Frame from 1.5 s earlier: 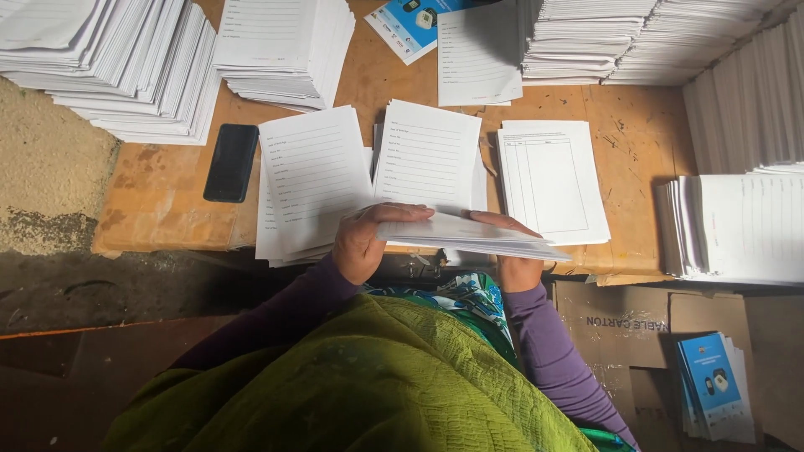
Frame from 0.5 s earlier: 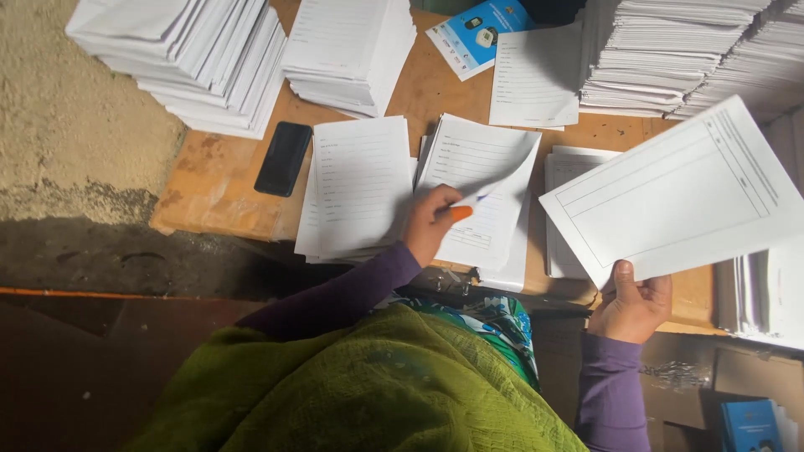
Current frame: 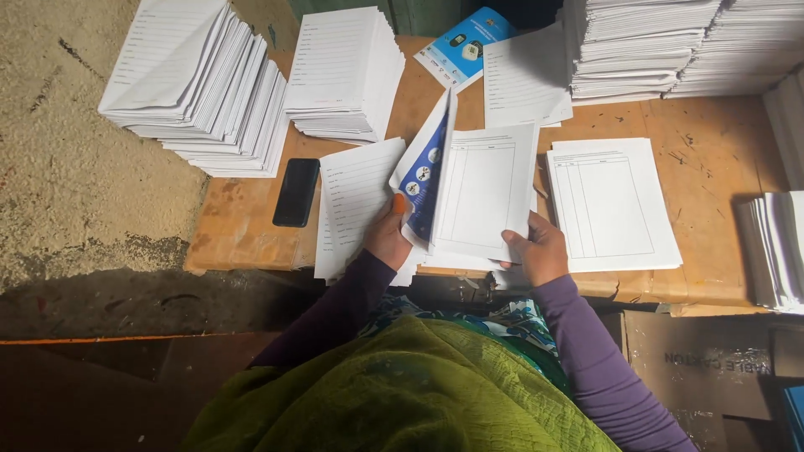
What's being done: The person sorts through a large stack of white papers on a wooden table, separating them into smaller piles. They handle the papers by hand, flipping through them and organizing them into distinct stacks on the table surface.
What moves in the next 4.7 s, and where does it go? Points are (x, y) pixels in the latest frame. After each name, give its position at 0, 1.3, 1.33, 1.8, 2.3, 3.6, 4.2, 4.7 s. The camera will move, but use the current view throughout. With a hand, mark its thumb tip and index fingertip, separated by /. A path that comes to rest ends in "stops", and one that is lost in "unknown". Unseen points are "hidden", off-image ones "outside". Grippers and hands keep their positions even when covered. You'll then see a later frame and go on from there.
folded lined form cover: (425, 176) (365, 205) (365, 205) (365, 205) (365, 205) (365, 205) (365, 205) hidden
folded lined form cover: hidden (470, 179) (470, 179) (470, 179) (470, 179) (480, 191) (433, 170) (373, 198)
bunch of table-printed sheets: (605, 207) (524, 220) (520, 216) (540, 238) (609, 206) (521, 197) hidden hidden
left hand: (395, 192)/(417, 180) (504, 249)/(502, 229) (500, 245)/(494, 237) (434, 240)/(450, 238) (479, 251)/(465, 223) (415, 207)/(425, 200) (380, 190)/(379, 177) (408, 213)/(402, 191)
right hand: (507, 230)/(519, 211) (512, 284)/(520, 255) (499, 290)/(510, 258) (542, 260)/(542, 253) (585, 247)/(598, 237) (501, 221)/(514, 196) (559, 226)/(578, 208) (596, 261)/(599, 248)

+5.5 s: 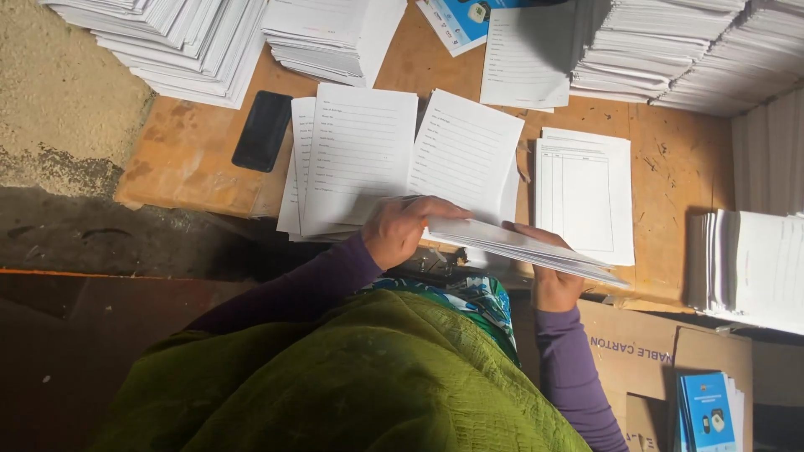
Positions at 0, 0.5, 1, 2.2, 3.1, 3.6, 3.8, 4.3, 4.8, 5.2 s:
folded lined form cover: (465, 156) (465, 156) (465, 156) (497, 171) (358, 148) stops
folded lined form cover: hidden hidden hidden hidden (469, 150) (469, 150) (469, 150) (469, 150) (473, 159) (454, 134)
bunch of table-printed sheets: (525, 250) (494, 261) (642, 186) hidden hidden hidden hidden hidden hidden hidden
bunch of table-printed sheets: (580, 201) (580, 201) (580, 201) (580, 201) (546, 198) (549, 236) (532, 262) (589, 218) (660, 188) (527, 181)
left hand: (430, 215)/(456, 211) (439, 237)/(455, 221) (483, 240)/(471, 202) (451, 182)/(458, 167) (459, 208)/(465, 193) (450, 210)/(480, 201) (452, 234)/(494, 234) (482, 233)/(493, 209) (465, 193)/(462, 189) (419, 148)/(434, 140)
right hand: (533, 251)/(519, 233) (510, 272)/(510, 223) (589, 250)/(617, 240) (510, 230)/(523, 196) (529, 263)/(535, 240) (545, 247)/(549, 229) (556, 254)/(527, 228) (557, 245)/(574, 236) (621, 249)/(645, 236) (540, 224)/(556, 206)

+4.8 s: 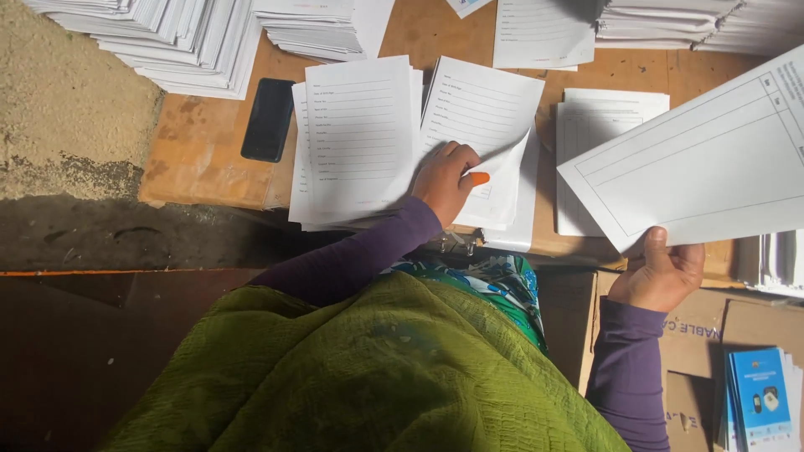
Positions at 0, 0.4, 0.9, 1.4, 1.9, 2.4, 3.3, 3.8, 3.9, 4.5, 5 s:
folded lined form cover: (481, 138) (455, 113) (510, 165) (371, 137) (378, 138) (371, 139) (371, 139) (371, 139) (371, 139) hidden hidden
folded lined form cover: hidden hidden hidden (480, 148) (480, 148) (480, 148) (489, 142) (446, 121) (470, 130) (447, 94) (364, 142)
bunch of table-printed sheets: (697, 157) (581, 157) hidden hidden hidden hidden hidden hidden hidden hidden hidden
bunch of table-printed sheets: (603, 128) (603, 128) (603, 128) (603, 128) (608, 174) (563, 218) (677, 189) (516, 154) (528, 149) hidden hidden
left hand: (475, 174)/(471, 171) (418, 131)/(435, 121) (464, 167)/(467, 146) (349, 139)/(351, 117) (410, 165)/(416, 155) (523, 232)/(536, 193) (462, 163)/(465, 158) (413, 137)/(432, 131) (416, 135)/(441, 136) (390, 108)/(404, 96) (350, 142)/(354, 133)
right hand: (651, 228)/(679, 213) (558, 204)/(575, 183) (532, 215)/(540, 186) (558, 213)/(603, 186) (594, 218)/(605, 206) (576, 247)/(622, 227) (650, 245)/(681, 227) (533, 183)/(546, 167) (531, 180)/(543, 164) (643, 162)/(637, 145) (592, 210)/(612, 194)

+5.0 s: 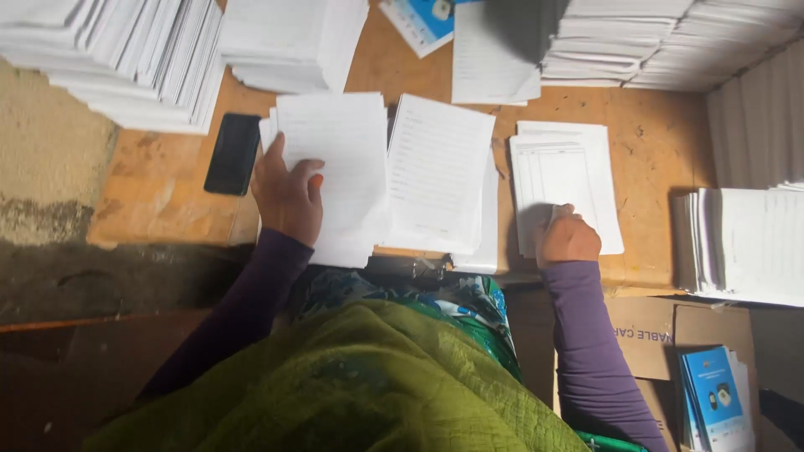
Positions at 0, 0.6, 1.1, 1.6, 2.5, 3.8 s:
folded lined form cover: (437, 173) (437, 173) (437, 173) (437, 173) (437, 173) (477, 195)
bunch of table-printed sheets: (562, 188) (562, 188) (530, 193) (524, 239) (629, 171) hidden
left hand: (318, 174)/(321, 166) (464, 221)/(476, 218) (522, 221)/(514, 198) (438, 225)/(470, 218) (471, 233)/(439, 204) (428, 194)/(433, 183)
right hand: (552, 224)/(569, 209) (519, 228)/(555, 204) (494, 259)/(508, 240) (535, 242)/(527, 234) (621, 232)/(651, 214) (512, 219)/(509, 196)

